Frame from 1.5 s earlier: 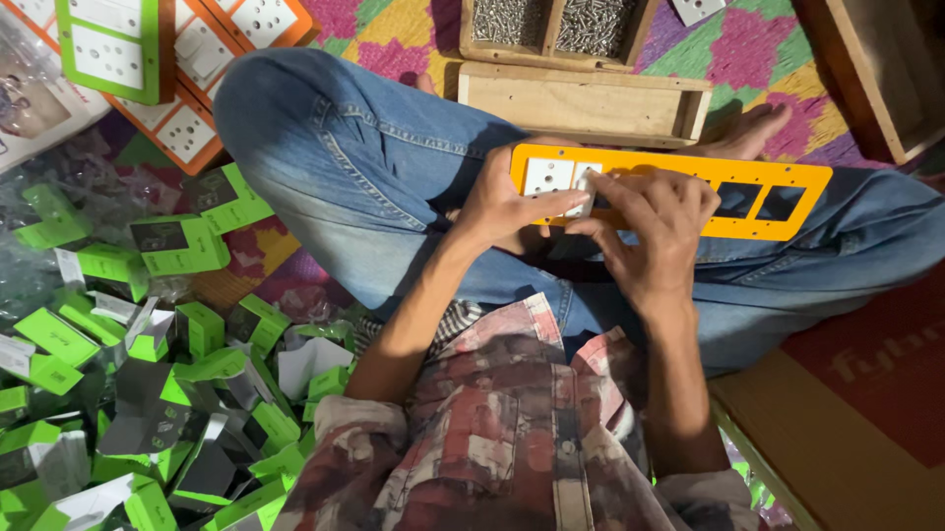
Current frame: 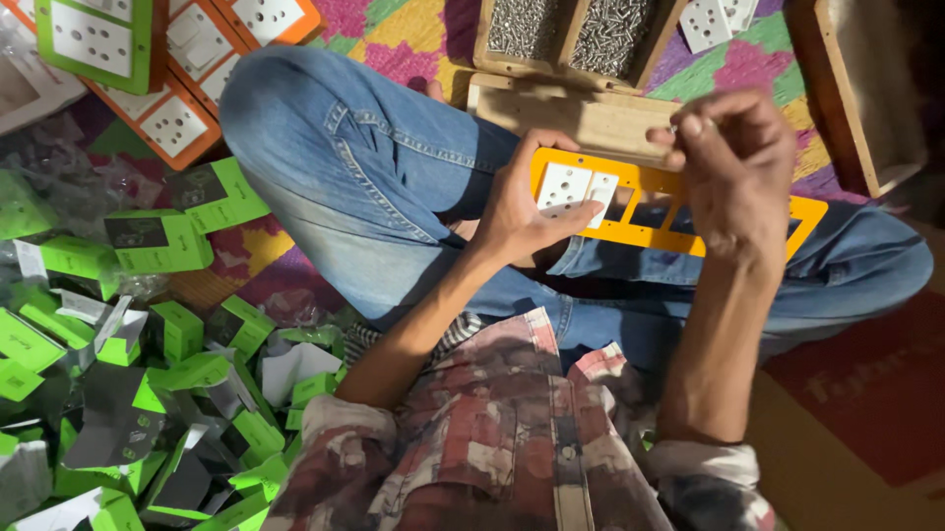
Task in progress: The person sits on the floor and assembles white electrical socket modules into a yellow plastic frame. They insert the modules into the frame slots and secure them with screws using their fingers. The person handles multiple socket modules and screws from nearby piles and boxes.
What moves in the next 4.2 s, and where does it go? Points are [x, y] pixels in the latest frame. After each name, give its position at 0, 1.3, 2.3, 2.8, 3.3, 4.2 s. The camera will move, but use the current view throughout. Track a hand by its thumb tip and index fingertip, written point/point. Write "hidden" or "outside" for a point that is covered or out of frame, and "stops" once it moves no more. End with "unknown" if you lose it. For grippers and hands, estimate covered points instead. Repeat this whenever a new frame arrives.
narrow white switch module: [600, 199] [601, 202] [600, 200] [576, 213] stops
small metal screw: [672, 131] [656, 183] [614, 222] [589, 219] [594, 238] [575, 242]
left hand: [597, 208]/[572, 152] [600, 209]/[572, 157] [589, 188]/[562, 143] [562, 194]/[555, 158] [582, 242]/[592, 234] [581, 263]/[587, 200]
right hand: [689, 117]/[702, 116] [656, 190]/[696, 149] [633, 217]/[646, 215] [604, 214]/[614, 216] [596, 233]/[607, 231] [590, 249]/[587, 239]

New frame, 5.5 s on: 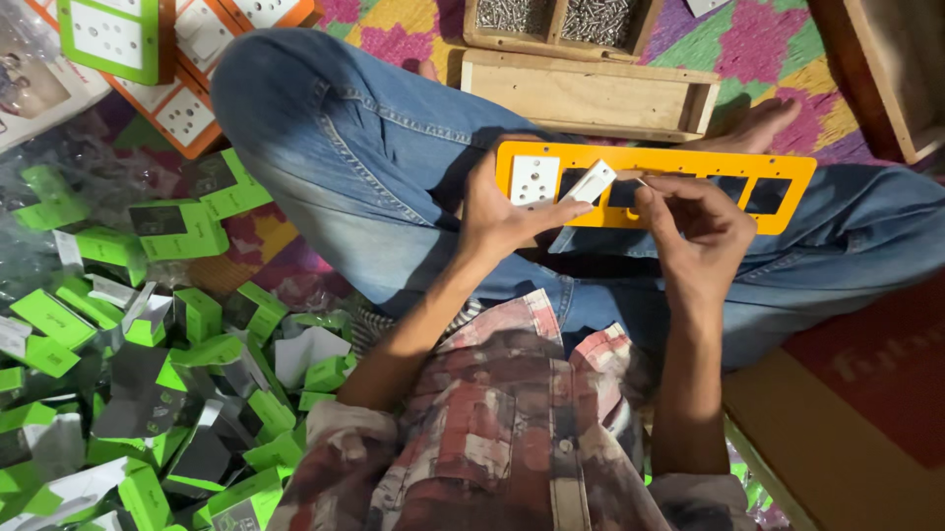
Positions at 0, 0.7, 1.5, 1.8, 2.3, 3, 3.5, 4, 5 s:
yellow plastic frame with a socket: [656, 186] [661, 190] [663, 191] [659, 195] [663, 197] [664, 200] [664, 195] [671, 192] [687, 208]
narrow white switch module: [588, 187] [570, 184] [571, 191] [566, 194] [569, 194] [569, 196] [570, 193] [582, 179] [582, 204]
small metal screw: [641, 181] [614, 190] hidden hidden hidden hidden hidden hidden hidden
left hand: [584, 208]/[549, 149] [583, 193]/[528, 142] [579, 198]/[530, 146] [579, 200]/[530, 149] [580, 206]/[534, 151] [580, 209]/[532, 152] [579, 218]/[532, 144] [577, 222]/[574, 160] [591, 257]/[582, 180]
right hand: [646, 193]/[653, 181] [620, 199]/[628, 187] [580, 187]/[592, 173] [573, 185]/[590, 169] [589, 182]/[590, 151] [589, 184]/[587, 158] [596, 172]/[591, 149] [623, 163]/[620, 143] [665, 142]/[667, 143]

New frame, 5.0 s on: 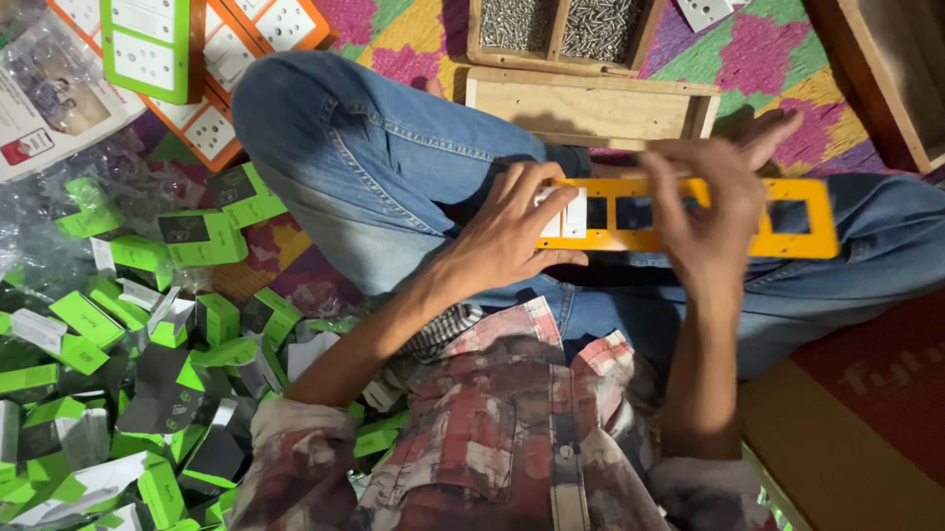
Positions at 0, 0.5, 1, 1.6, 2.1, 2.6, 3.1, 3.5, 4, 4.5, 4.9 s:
yellow plastic frame with a socket: [679, 215] [589, 54] [575, 61] outside outside outside outside outside [583, 6] stops
narrow white switch module: [574, 212] [564, 144] [546, 175] outside [384, 4] [410, 14] [507, 98] [549, 117] [557, 127] stops
small metal screw: hidden hidden hidden hidden hidden hidden [586, 101] [578, 127] [585, 123] [583, 124] [587, 135]
left hand: [584, 264]/[574, 189] [502, 164]/[572, 136] [497, 164]/[567, 167] [298, 40]/outside [288, 30]/outside [314, 21]/outside [442, 91]/[530, 53] [498, 126]/[540, 85] [510, 135]/[549, 91] [512, 133]/[553, 92] [512, 133]/[560, 94]
right hand: [650, 150]/[653, 151] [576, 218]/[615, 175] [517, 244]/[547, 163] [572, 137]/[572, 117] outside outside [597, 109]/[600, 93] [592, 130]/[594, 115] [597, 134]/[601, 118] stops

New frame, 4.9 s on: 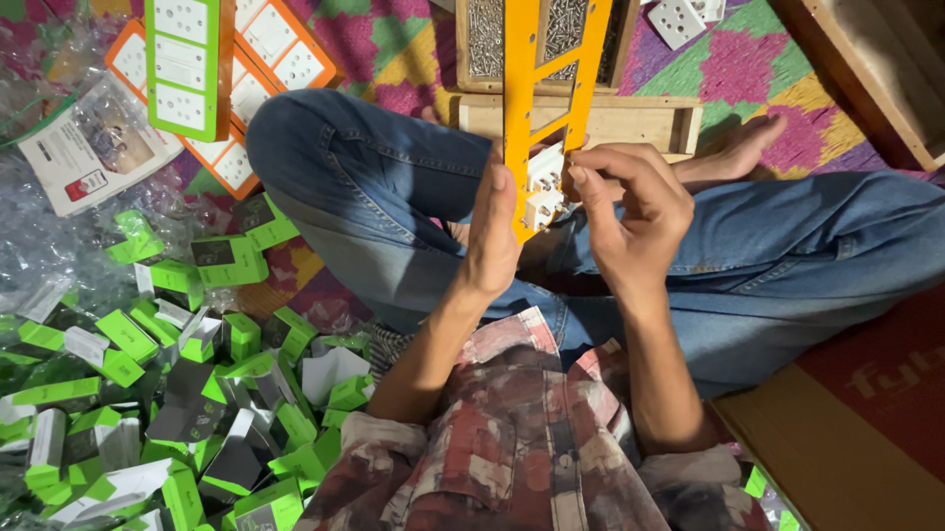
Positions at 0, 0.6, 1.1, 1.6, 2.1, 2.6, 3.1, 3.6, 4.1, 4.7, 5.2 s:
yellow plastic frame with a socket: [557, 56] [552, 54] [528, 46] [520, 48] [522, 49] [535, 52] [538, 56] [546, 63] outside [484, 4] [524, 3]
narrow white switch module: [545, 168] [551, 175] [543, 171] [537, 172] [538, 173] [546, 181] [548, 185] [553, 192] [534, 176] [523, 185] [535, 179]
small metal screw: [570, 168] [576, 177] [578, 171] [573, 171] [574, 172] [582, 176] [584, 182] [588, 190] hidden hidden hidden
left hand: [498, 171]/[544, 132] [486, 166]/[562, 143] [462, 159]/[558, 137] [453, 157]/[563, 137] [453, 157]/[564, 144] [458, 163]/[571, 155] [457, 170]/[571, 160] [465, 175]/[572, 166] [457, 165]/[547, 142] [445, 171]/[544, 145] [464, 170]/[545, 151]
right hand: [578, 166]/[584, 156] [579, 172]/[604, 167] [569, 223]/[584, 169] [562, 232]/[611, 172] [558, 229]/[609, 168] [551, 235]/[618, 170] [560, 240]/[618, 183] [564, 251]/[605, 188] [545, 227]/[580, 177] [541, 232]/[574, 190] [542, 230]/[576, 181]

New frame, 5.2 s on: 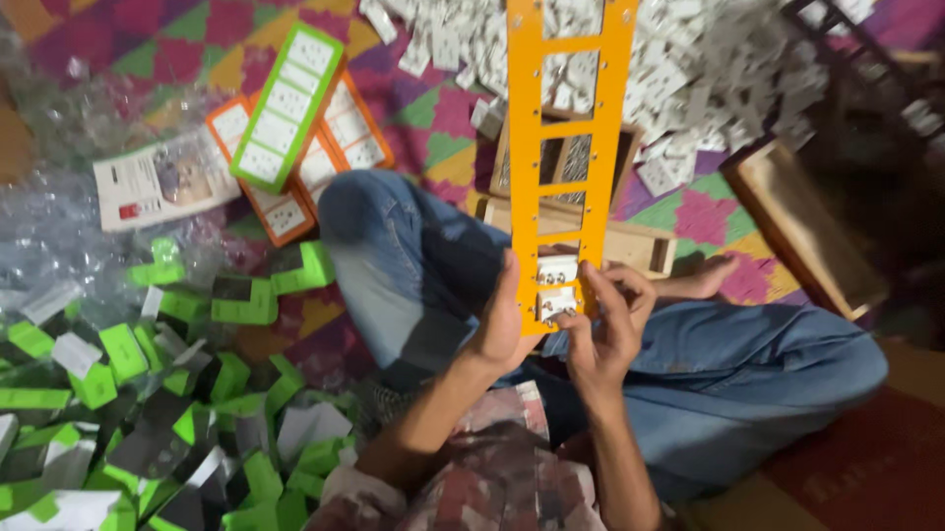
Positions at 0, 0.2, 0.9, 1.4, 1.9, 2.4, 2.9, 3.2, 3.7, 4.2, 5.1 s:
yellow plastic frame with a socket: [565, 153] [548, 157] [506, 145] [501, 148] [512, 146] [530, 145] [547, 153] [555, 163] [574, 169] stops
narrow white switch module: [557, 270] [548, 266] [501, 198] [512, 213] [520, 219] [527, 219] [532, 224] [534, 226] [541, 231] stops
small metal screw: hidden hidden hidden hidden [588, 206] [579, 238] [555, 230] [555, 229] [559, 238] hidden hidden
left hand: [504, 254]/[566, 251] [494, 251]/[557, 250] [480, 193]/[513, 166] [520, 223]/[508, 208] [532, 223]/[520, 210] [540, 223]/[530, 211] [546, 227]/[536, 211] [549, 229]/[540, 213] [549, 239]/[547, 220] [544, 241]/[545, 225] [545, 243]/[544, 227]
right hand: [558, 308]/[589, 273] [549, 299]/[579, 269] [583, 174]/[573, 155] [590, 178]/[580, 173] [607, 202]/[612, 212] [589, 236]/[593, 233] [565, 237]/[567, 226] [561, 234]/[579, 228] [567, 236]/[584, 232] [561, 240]/[587, 221] [560, 242]/[576, 227]

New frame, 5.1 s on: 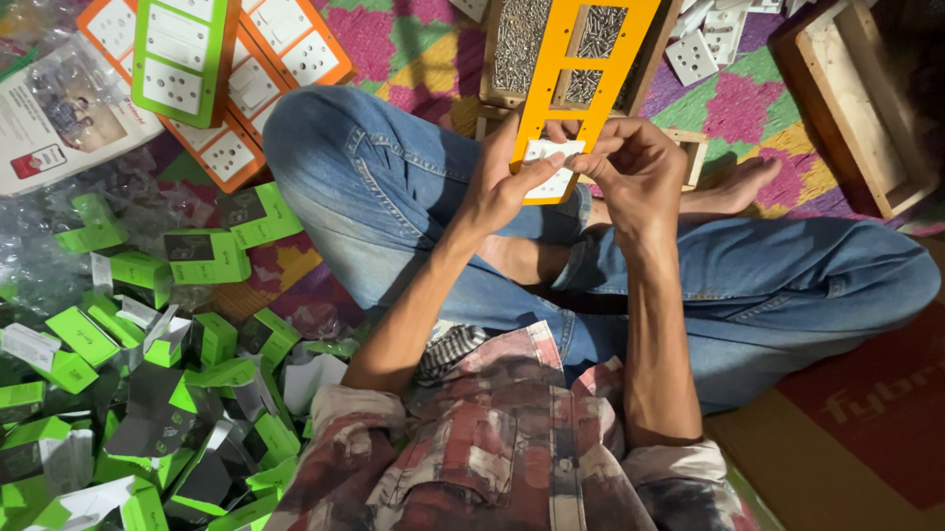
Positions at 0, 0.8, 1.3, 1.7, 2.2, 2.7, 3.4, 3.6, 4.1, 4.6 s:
yellow plastic frame with a socket: [588, 56] [561, 35] [571, 41] [559, 27] [579, 52] [592, 185] [526, 168] [520, 189] [500, 203] [508, 222]
narrow white switch module: [555, 150] [547, 139] [552, 144] [550, 129] [590, 127] [634, 231] [515, 118] [510, 144] [481, 157] [483, 153]
left hand: [556, 159]/[554, 137] [551, 144]/[548, 121] [555, 145]/[548, 119] [558, 134]/[527, 74] [590, 212]/[615, 118] [635, 273]/[668, 206] [409, 115]/[551, 86] [440, 126]/[538, 114] [421, 150]/[505, 127] [433, 138]/[502, 120]
right hand: [573, 155]/[593, 135] [579, 144]/[586, 122] [580, 146]/[586, 130] [562, 178]/[572, 156] [613, 167]/[614, 158] [728, 218]/[706, 221] [629, 215]/[632, 175] [593, 183]/[593, 166] [544, 74]/[532, 34] [539, 72]/[532, 56]

